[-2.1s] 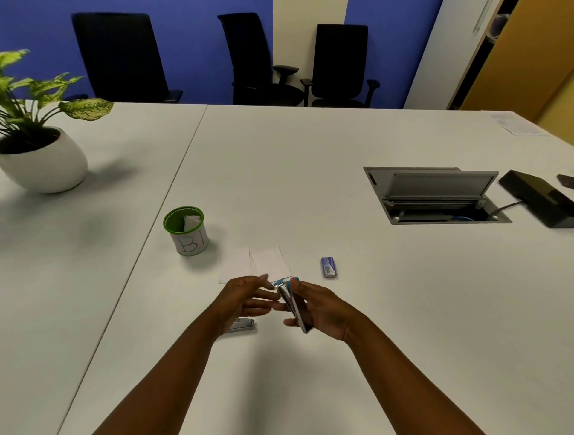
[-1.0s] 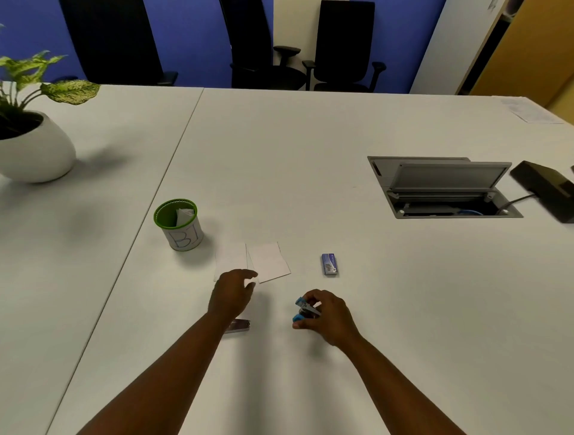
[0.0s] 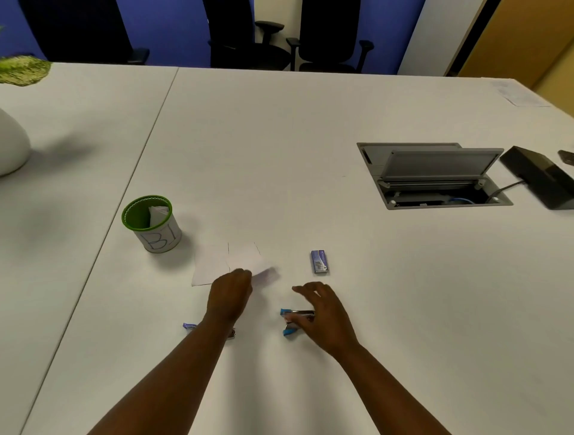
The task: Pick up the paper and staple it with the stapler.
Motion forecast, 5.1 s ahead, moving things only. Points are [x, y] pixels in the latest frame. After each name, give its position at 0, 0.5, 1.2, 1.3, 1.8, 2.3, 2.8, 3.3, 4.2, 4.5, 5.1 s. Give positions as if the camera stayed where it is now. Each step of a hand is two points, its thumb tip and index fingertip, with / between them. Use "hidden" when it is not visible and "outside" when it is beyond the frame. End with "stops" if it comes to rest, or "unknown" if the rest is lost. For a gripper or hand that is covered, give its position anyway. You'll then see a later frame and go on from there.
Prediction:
small white paper square: [250, 261] [268, 265] [273, 272] [271, 274] [268, 277] [268, 278] [258, 275] [254, 274] [258, 280] [267, 296] [267, 300]
left hand: [242, 284]/[242, 289] [246, 246]/[246, 248] [266, 274]/[265, 272] [264, 276]/[264, 274] [262, 276]/[261, 276] [257, 272]/[256, 280] [248, 270]/[235, 282] [245, 268]/[242, 278] [248, 265]/[250, 272] [261, 275]/[264, 278] [270, 280]/[262, 288]
right hand: [285, 313]/[292, 283] [285, 269]/[293, 250] [286, 271]/[282, 274] [283, 274]/[281, 270] [278, 273]/[278, 272] [283, 272]/[277, 275] [291, 273]/[287, 273] [303, 320]/[296, 305] [297, 282]/[277, 299] [286, 282]/[277, 300] [279, 289]/[277, 302]

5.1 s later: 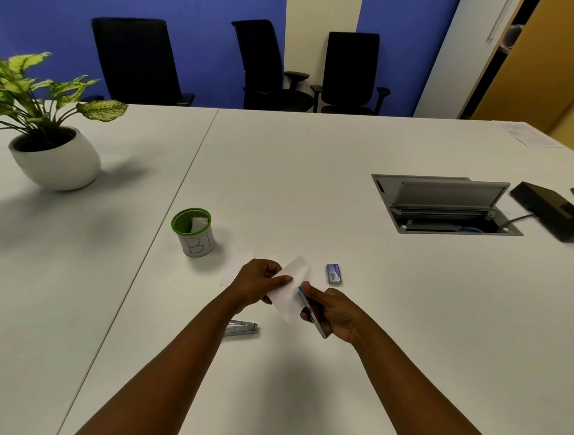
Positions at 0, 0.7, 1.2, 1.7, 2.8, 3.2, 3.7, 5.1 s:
silver stapler with light blue tips: [313, 312] [316, 312] [327, 304] [331, 302] [316, 329] stops
small white paper square: [289, 289] [295, 288] [294, 285] [286, 280] [272, 282] [269, 288] [240, 249] [200, 222]
left hand: [291, 277]/[284, 282] [293, 277]/[286, 283] [288, 270]/[282, 279] [279, 273]/[279, 275] [269, 274]/[264, 276] [274, 276]/[278, 278] [224, 244]/[222, 243] [185, 231]/[201, 208]
right hand: [299, 284]/[296, 295] [296, 285]/[294, 286] [296, 286]/[305, 284] [315, 285]/[314, 274] [308, 343]/[309, 311] [286, 285]/[285, 286] [282, 266]/[280, 265] [276, 281]/[291, 268]

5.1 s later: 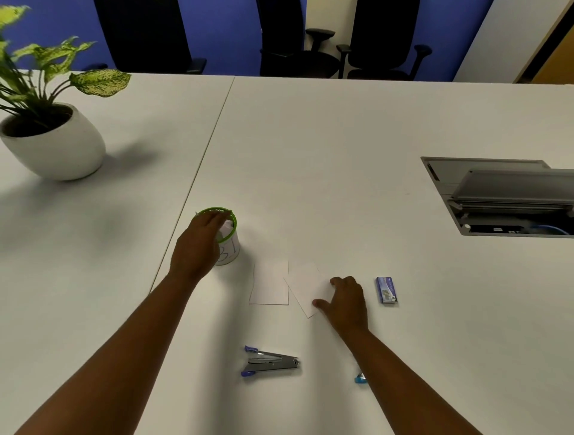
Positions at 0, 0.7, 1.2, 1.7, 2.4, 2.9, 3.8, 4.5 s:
silver stapler with light blue tips: [361, 378] [361, 378] [375, 371] [377, 375] [376, 372] [378, 374] [375, 348] [366, 355]
small white paper square: [224, 230] [207, 226] stops
small white paper square: [309, 289] [310, 300] [301, 299] [306, 308] [332, 319] [336, 321] [316, 304] [315, 299]
left hand: [207, 240]/[224, 211] [288, 284]/[282, 276] [289, 295]/[287, 286] [304, 299]/[296, 288] [339, 313]/[331, 299] [342, 315]/[335, 303] [312, 296]/[308, 288] [306, 294]/[306, 288]
right hand: [316, 298]/[332, 282] [324, 311]/[332, 291] [368, 395]/[360, 351] [371, 344]/[351, 360] [357, 342]/[349, 352] [353, 340]/[349, 343] [359, 363]/[365, 336] [355, 319]/[353, 302]

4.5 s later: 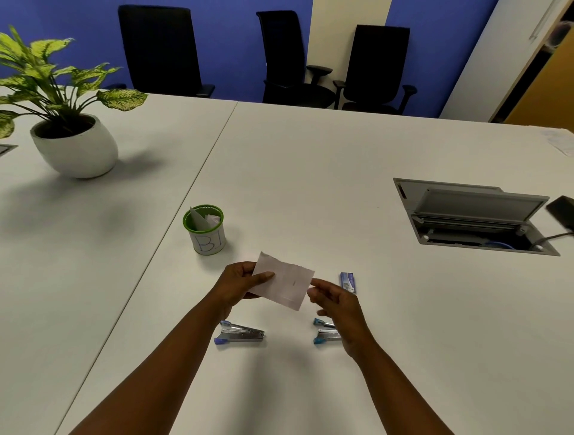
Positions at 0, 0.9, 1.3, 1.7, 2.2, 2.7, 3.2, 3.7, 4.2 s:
small white paper square: [282, 281] [285, 290] [290, 291] [286, 281] [244, 222] [191, 205] [189, 207] [182, 205] [191, 219]
left hand: [271, 271]/[272, 266] [273, 278]/[275, 259] [280, 282]/[278, 262] [273, 277]/[270, 265] [198, 251]/[193, 232] [195, 249]/[195, 224] stops
right hand: [309, 292]/[309, 280] [327, 295]/[320, 273] [294, 298]/[307, 281] [295, 293]/[300, 288] [265, 226]/[269, 217] [212, 196]/[210, 196] [205, 205]/[204, 202] [197, 198]/[197, 195] [196, 220]/[196, 221]

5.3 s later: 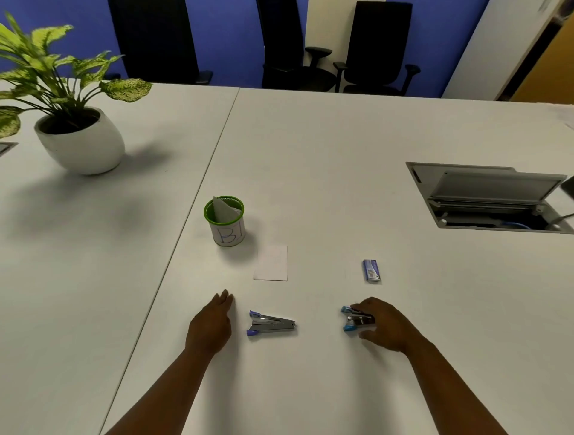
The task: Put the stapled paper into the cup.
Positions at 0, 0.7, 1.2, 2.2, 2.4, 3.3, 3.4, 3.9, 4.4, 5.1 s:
silver stapler with light blue tips: [360, 318] [380, 324] stops
silver stapler with dark blue tips: [271, 324] [260, 323] [306, 319] [326, 309] [330, 309] [329, 300] [327, 306] [335, 324] [326, 317] [291, 290]
left hand: [220, 312]/[228, 286] [230, 322]/[228, 296] [233, 319]/[225, 296] [232, 319]/[224, 296] [233, 317]/[224, 296] [310, 265]/[332, 281] [310, 269]/[331, 292] [312, 279]/[333, 310] [292, 278]/[317, 305] [250, 232]/[274, 253]
right hand: [359, 336]/[351, 306] [270, 332]/[252, 319] [297, 314]/[295, 295] [335, 276]/[307, 282] [338, 273]/[310, 280] [329, 273]/[324, 269] [327, 274]/[326, 271] [335, 273]/[333, 297] [346, 269]/[343, 291] [312, 308]/[316, 308]

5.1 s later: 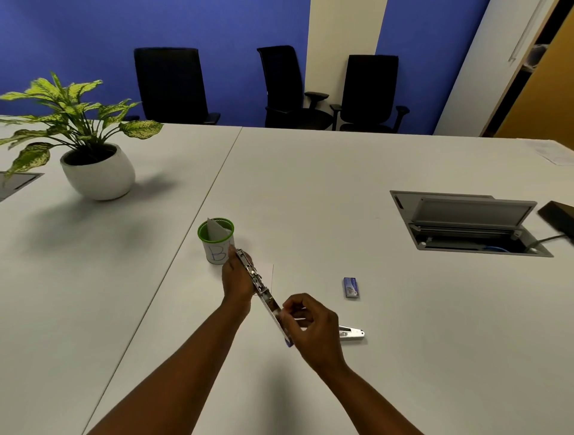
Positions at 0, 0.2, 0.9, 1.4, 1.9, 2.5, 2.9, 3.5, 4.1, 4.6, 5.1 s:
silver stapler with dark blue tips: [264, 295] [274, 307] [283, 330] [275, 311] [272, 306] [275, 306] [274, 320] [268, 343] [262, 361] [256, 347] [268, 323]
left hand: [231, 245]/[251, 263] [246, 248]/[262, 269] [257, 264]/[276, 286] [244, 258]/[262, 276] [250, 245]/[266, 269] [260, 242]/[272, 269] [263, 254]/[272, 283] [262, 278]/[271, 304] [257, 298]/[264, 325] [230, 299]/[245, 319] [232, 310]/[234, 313]
right hand: [281, 311]/[282, 309] [282, 282]/[274, 271] [272, 288]/[273, 287] [274, 298]/[273, 298] [284, 290]/[280, 289] [282, 292]/[274, 286] [277, 301]/[272, 301] [272, 320]/[271, 321] [280, 324]/[278, 330] [302, 332]/[298, 333] [287, 329]/[290, 314]

